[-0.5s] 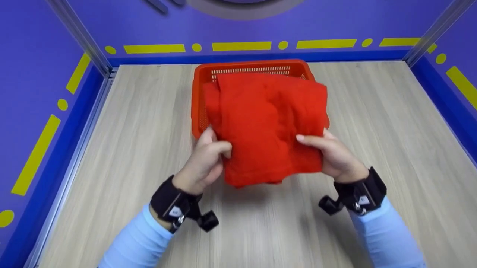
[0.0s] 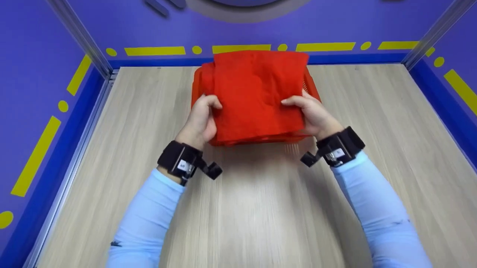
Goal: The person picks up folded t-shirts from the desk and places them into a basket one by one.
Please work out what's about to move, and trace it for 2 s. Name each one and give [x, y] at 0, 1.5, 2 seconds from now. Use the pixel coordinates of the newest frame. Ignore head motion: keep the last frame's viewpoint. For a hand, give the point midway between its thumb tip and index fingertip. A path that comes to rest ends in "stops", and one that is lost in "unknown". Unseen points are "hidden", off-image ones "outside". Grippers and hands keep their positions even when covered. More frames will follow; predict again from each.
folded red t-shirt: [256, 98] [254, 105] [250, 106]
left hand: [220, 101] [232, 113] [231, 123]
right hand: [283, 97] [282, 102] [276, 117]

